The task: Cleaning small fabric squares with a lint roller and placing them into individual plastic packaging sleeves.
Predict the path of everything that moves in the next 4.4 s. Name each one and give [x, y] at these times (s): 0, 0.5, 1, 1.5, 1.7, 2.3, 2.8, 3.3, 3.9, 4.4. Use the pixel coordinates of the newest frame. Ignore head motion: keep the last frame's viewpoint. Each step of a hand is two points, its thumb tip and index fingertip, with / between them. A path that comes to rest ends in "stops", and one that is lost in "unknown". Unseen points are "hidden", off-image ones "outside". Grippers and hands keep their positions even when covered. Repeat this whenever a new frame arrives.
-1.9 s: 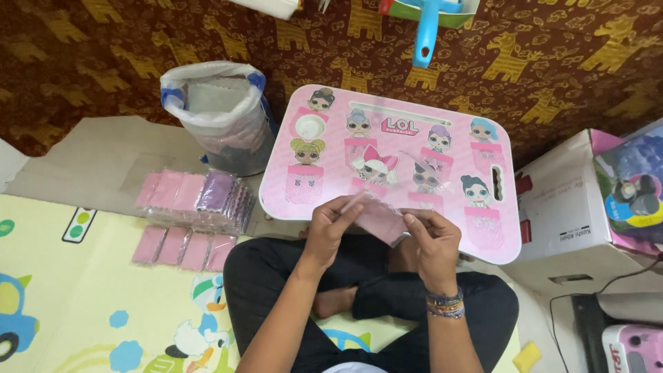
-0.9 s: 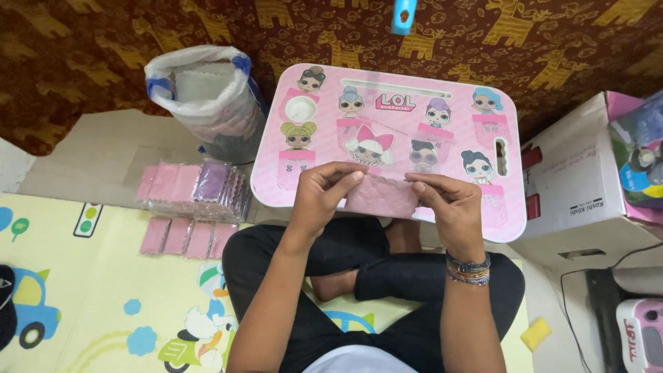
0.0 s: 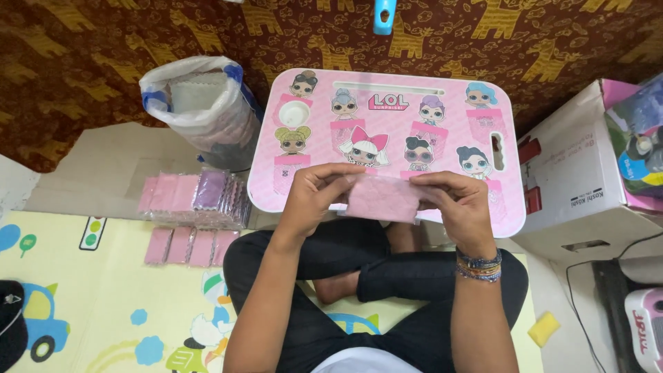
pink cloth in clear plastic sleeve: [382, 198] [373, 201] [362, 199] [370, 200] [377, 207] [322, 199] [161, 264] [202, 258] [211, 255] [215, 249]
left hand: [352, 180]/[360, 170] [352, 191]/[354, 173] [326, 196]/[337, 166] [355, 205]/[362, 189] [361, 210]/[366, 189] [314, 204]/[312, 189] [172, 275]/[165, 268] [220, 265]/[215, 258] [226, 266]/[219, 262] [244, 254]/[234, 250]
right hand: [423, 189]/[417, 180] [424, 191]/[409, 188] [405, 197]/[403, 188] [418, 201]/[417, 159] [399, 207]/[407, 170] [408, 192]/[412, 174] [360, 195]/[356, 185] [315, 184]/[312, 177] [308, 183]/[305, 178] [303, 183]/[300, 177]

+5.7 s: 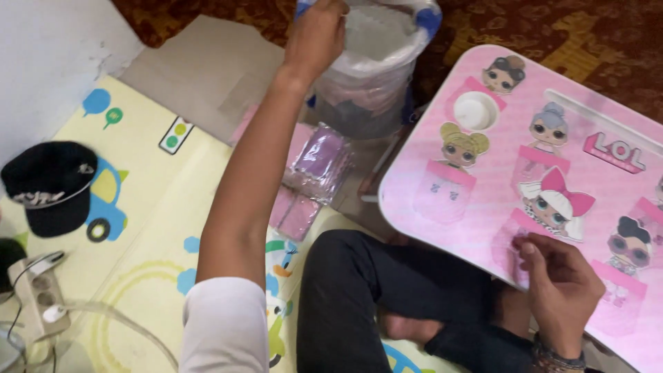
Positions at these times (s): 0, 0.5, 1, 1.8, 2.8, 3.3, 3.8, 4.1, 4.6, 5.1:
grey and pink fabric square: [375, 33] [368, 32] [368, 27] [492, 338] [576, 218] [569, 220] [579, 221] [580, 229] [558, 229] [558, 229]
left hand: [338, 24]/[345, 12] [339, 23]/[338, 17] outside [513, 306]/[544, 313] [505, 223]/[503, 219] [504, 228]/[506, 219] [502, 224]/[504, 216] [505, 228]/[506, 219] [494, 231]/[497, 223] [503, 239]/[496, 226]
right hand: [527, 248]/[534, 239] [528, 254]/[533, 245] [515, 249]/[519, 240] [512, 353]/[523, 353] [602, 271]/[621, 252] [592, 272]/[610, 255] outside/[658, 275] outside outside outside

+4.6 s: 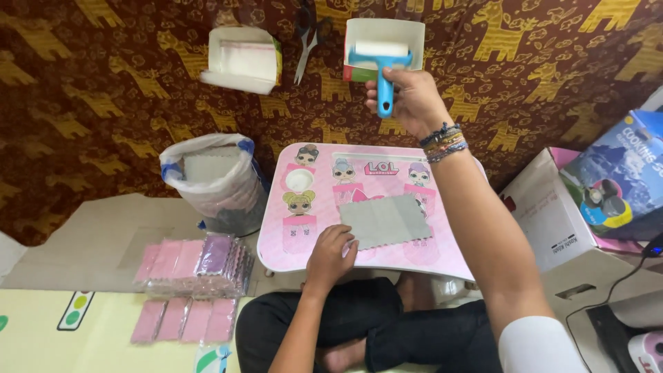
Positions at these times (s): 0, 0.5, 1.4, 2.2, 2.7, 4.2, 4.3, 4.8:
blue lint roller: [383, 66] [440, 199] [404, 199] [391, 208] [410, 240] [362, 209] [362, 212] [371, 246]
left hand: [354, 244]/[352, 239] [360, 246]/[352, 240] [357, 245]/[351, 242] [352, 238]/[347, 242] [339, 230]/[339, 234] [312, 219]/[288, 212] [312, 220]/[289, 212] [306, 221]/[290, 209]
right hand: [390, 68]/[380, 71] [441, 227]/[455, 207] [409, 211]/[410, 200] [396, 221]/[397, 208] [414, 256]/[414, 240] [367, 225]/[366, 211] [367, 228]/[367, 213] [377, 265]/[374, 247]

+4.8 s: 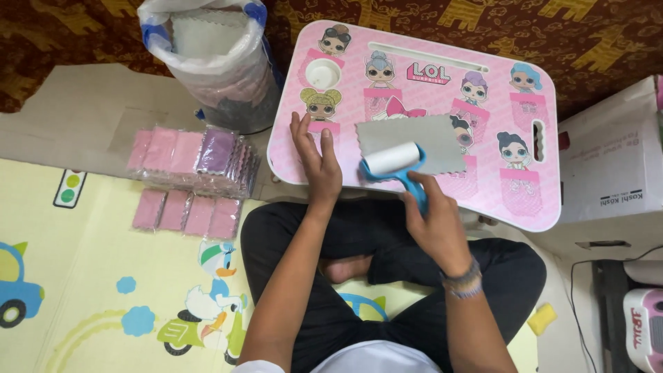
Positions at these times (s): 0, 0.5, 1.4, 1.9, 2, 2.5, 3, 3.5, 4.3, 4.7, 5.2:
blue lint roller: [400, 172] [384, 147] [397, 123] [428, 192] [440, 183] [415, 127] [451, 176] [430, 129] [434, 122] [428, 118] [427, 124]
left hand: [327, 133]/[309, 115] [326, 133]/[310, 116] [372, 178]/[359, 114] [373, 180]/[363, 118] [373, 180]/[363, 118] [373, 180]/[364, 121] [376, 171]/[366, 129] [374, 167]/[365, 129] [371, 162]/[363, 130] [370, 161]/[363, 133] [369, 161]/[364, 139]
right hand: [406, 195]/[406, 174] [390, 170]/[391, 149] [405, 144]/[407, 128] [439, 215]/[440, 192] [449, 207]/[449, 186] [423, 149]/[426, 131] [462, 198]/[463, 180] [441, 150]/[444, 132] [444, 143]/[447, 126] [435, 135]/[438, 120] [440, 134]/[442, 131]

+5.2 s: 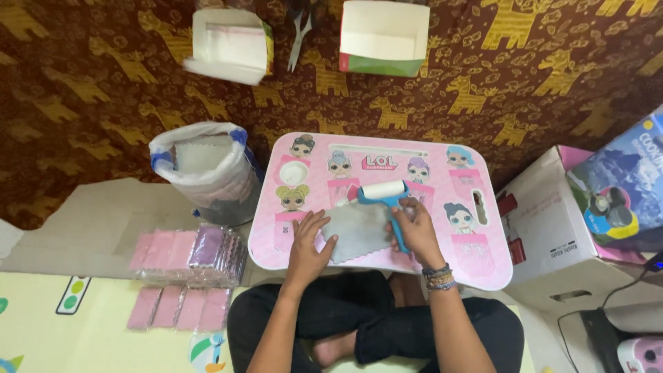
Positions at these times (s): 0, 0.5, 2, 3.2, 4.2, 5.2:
blue lint roller: [388, 200] [438, 171] [379, 80] stops
left hand: [338, 238]/[332, 219] [337, 238]/[332, 221] [351, 253]/[336, 221] [359, 252]/[358, 248] [356, 233]/[352, 227] [353, 237]/[347, 218]
right hand: [396, 209]/[399, 206] [446, 176]/[437, 178] [379, 189]/[370, 181] [397, 262]/[394, 251] [385, 227]/[385, 213] [380, 226]/[385, 215]

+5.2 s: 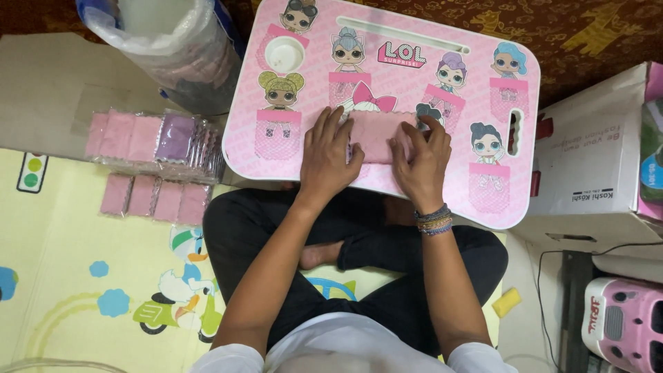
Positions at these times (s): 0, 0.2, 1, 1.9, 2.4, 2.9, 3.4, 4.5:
grey and pink fabric square: [380, 138] [380, 138] [382, 135] [393, 127] stops
blue lint roller: outside outside outside outside outside outside outside [417, 125]
left hand: [356, 148]/[351, 122] [361, 153]/[356, 125] [369, 153]/[361, 146] [366, 145]/[363, 136] [367, 147]/[365, 138] [364, 145]/[362, 138] [364, 148]/[358, 142] [368, 142]/[361, 141]
right hand: [392, 139]/[401, 125] [405, 137]/[402, 123] [384, 144]/[387, 122] [468, 133]/[454, 132] [457, 147]/[444, 138] outside outside [414, 149]/[428, 133]

